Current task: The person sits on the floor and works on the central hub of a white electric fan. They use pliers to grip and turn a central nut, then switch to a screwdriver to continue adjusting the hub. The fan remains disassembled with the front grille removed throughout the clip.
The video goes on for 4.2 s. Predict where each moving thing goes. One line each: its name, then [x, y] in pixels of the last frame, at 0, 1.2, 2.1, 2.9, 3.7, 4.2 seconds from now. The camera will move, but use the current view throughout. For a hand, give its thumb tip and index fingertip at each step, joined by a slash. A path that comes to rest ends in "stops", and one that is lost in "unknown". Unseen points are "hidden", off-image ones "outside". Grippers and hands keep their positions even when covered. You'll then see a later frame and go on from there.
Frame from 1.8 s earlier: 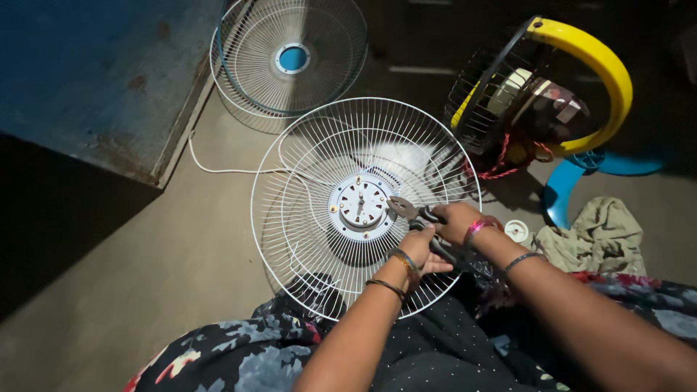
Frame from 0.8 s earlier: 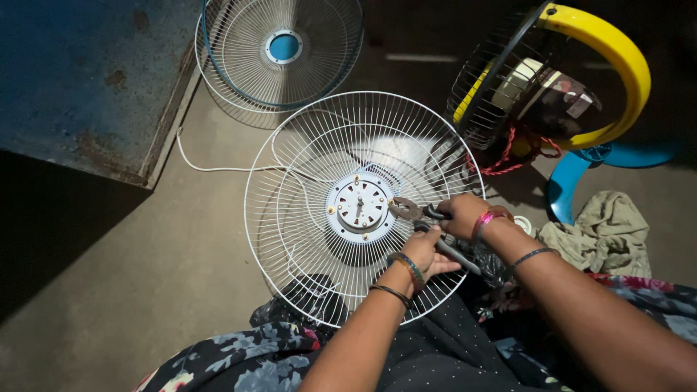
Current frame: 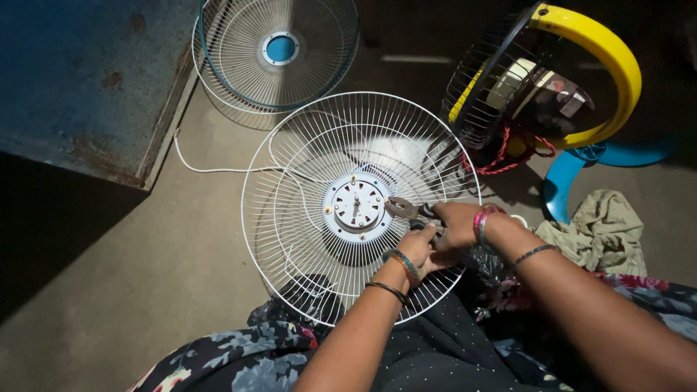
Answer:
metal pliers with dark handles: [417, 216] [409, 224] [410, 230] [427, 187] stops
left hand: [432, 223]/[439, 231] [364, 214]/[352, 209] [369, 235]/[361, 222] [368, 244]/[365, 218] [368, 251]/[364, 224] [367, 251]/[365, 223]
right hand: [438, 250]/[439, 215] [418, 266]/[432, 227] [414, 274]/[433, 234] [468, 200]/[439, 171] [469, 190]/[431, 171] [464, 194]/[430, 167]

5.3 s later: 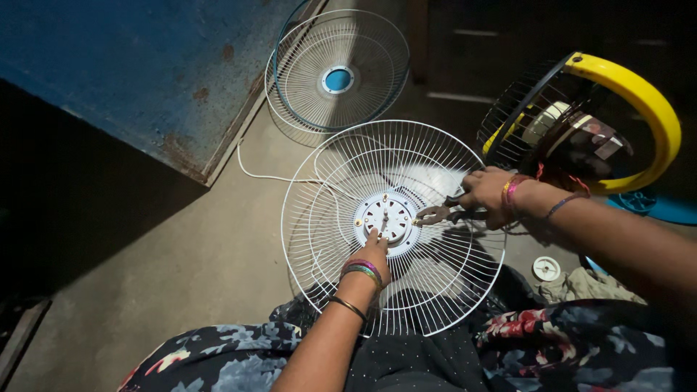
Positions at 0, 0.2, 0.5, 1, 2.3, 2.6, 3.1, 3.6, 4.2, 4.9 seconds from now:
metal pliers with dark handles: [448, 212] [446, 214] [445, 214] [443, 214] [419, 245] [420, 259] [461, 286] [482, 266] [481, 263] [454, 219]
left hand: [378, 271]/[384, 241] [379, 269]/[383, 239] [380, 269]/[383, 240] [377, 271]/[382, 240] [380, 268]/[379, 246] [384, 268]/[380, 245] [401, 217]/[399, 214] [403, 219]/[402, 217] [409, 215]/[406, 213] [462, 289]/[438, 240]
right hand: [488, 222]/[465, 210] [488, 226]/[465, 213] [490, 222]/[463, 210] [486, 216]/[459, 192] [417, 286]/[445, 260] [420, 293]/[448, 271] [499, 296]/[493, 269] [532, 301]/[514, 252] [531, 299]/[516, 252] [454, 243]/[485, 228]

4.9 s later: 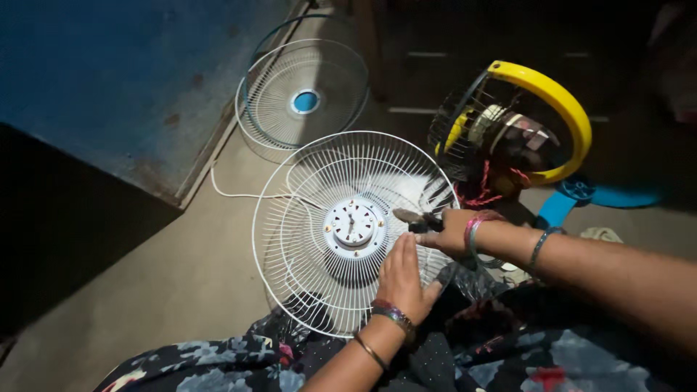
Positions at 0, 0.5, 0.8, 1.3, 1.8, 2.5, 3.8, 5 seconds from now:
metal pliers with dark handles: [420, 221] [395, 224] [380, 210] [375, 205] [373, 206] [374, 207] [362, 202] [366, 194]
left hand: [431, 285]/[404, 240] [395, 238]/[394, 224] [384, 220]/[377, 217] [380, 218]/[373, 215] [376, 220]/[369, 215] [376, 221]/[369, 214] [384, 210]/[361, 198] [383, 219]/[381, 200]
right hand: [421, 243]/[450, 228] [410, 211]/[402, 208] [395, 184]/[394, 175] [377, 191]/[378, 178] [375, 193]/[373, 181] [374, 198]/[372, 182] [356, 210]/[376, 180] [370, 206]/[358, 184]

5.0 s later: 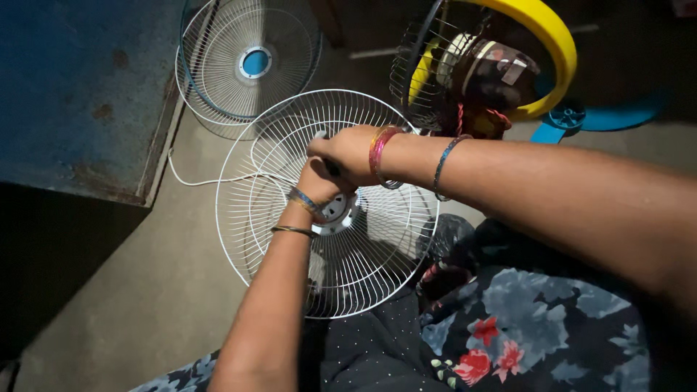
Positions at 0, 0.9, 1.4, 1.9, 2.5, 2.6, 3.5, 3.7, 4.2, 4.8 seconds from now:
metal pliers with dark handles: [329, 162] [315, 162] [322, 161] [325, 159] [324, 158] [323, 158] [329, 174] [328, 177] stops
left hand: [355, 185]/[350, 164] [319, 159]/[314, 146] [330, 162]/[330, 153] [343, 156]/[337, 158] [343, 159]/[337, 158] [343, 159]/[337, 156] [362, 186]/[331, 150] [360, 191]/[335, 150] [362, 191]/[338, 150] [348, 166]/[357, 161]
right hand: [331, 177]/[314, 154] [349, 186]/[339, 187] [345, 187]/[340, 182] [345, 186]/[340, 180] [341, 184]/[337, 180] [340, 184]/[336, 179] [344, 204]/[306, 146] [340, 203]/[325, 164] [332, 200]/[325, 162] [320, 199]/[320, 154]

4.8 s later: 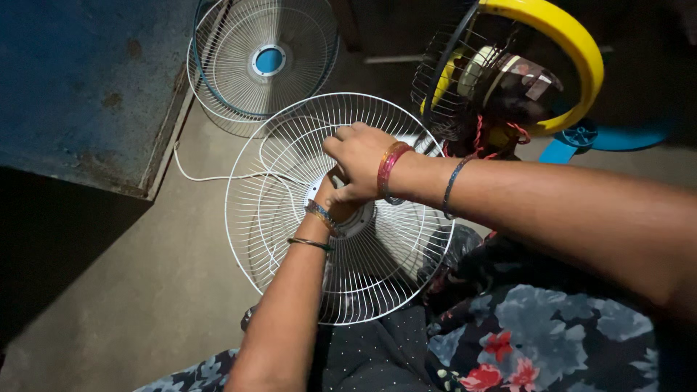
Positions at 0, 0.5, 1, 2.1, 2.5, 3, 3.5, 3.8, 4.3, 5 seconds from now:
metal pliers with dark handles: [338, 179] [334, 182] hidden hidden [345, 184] [345, 181] [347, 173] [352, 179] [349, 181] [343, 184]
left hand: [361, 169]/[370, 163] [365, 190]/[369, 174] [381, 164]/[342, 161] [378, 186]/[358, 158] [370, 197]/[365, 172] [375, 181]/[353, 161] [369, 169]/[347, 161] [379, 190]/[360, 161] [376, 182]/[368, 163] [370, 198]/[371, 172]
right hand: [335, 201]/[337, 155] [332, 192]/[333, 171] [331, 169]/[344, 160] [350, 197]/[339, 156] [353, 206]/[350, 173] [348, 197]/[354, 170] [371, 205]/[326, 139] [363, 195]/[319, 159] [354, 191]/[339, 159] [346, 205]/[345, 159]

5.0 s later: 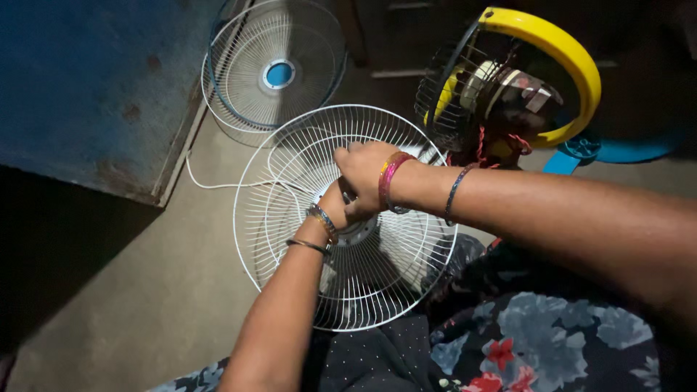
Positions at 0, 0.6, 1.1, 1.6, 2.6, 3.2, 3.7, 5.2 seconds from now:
metal pliers with dark handles: [347, 193] [341, 175] [351, 179] [354, 194] [354, 195] [318, 215] [320, 220] [327, 221]
left hand: [373, 207]/[374, 181] [383, 186]/[331, 174] [383, 187]/[347, 168] [381, 202]/[368, 179] [350, 214]/[348, 192] [335, 221]/[329, 212] [333, 222]/[326, 227] [339, 227]/[333, 231]
right hand: [350, 213]/[350, 168] [331, 180]/[360, 162] [372, 208]/[334, 144] [363, 205]/[347, 176] [350, 200]/[346, 185] [311, 210]/[320, 197] [320, 221]/[325, 207] [330, 225]/[337, 210]

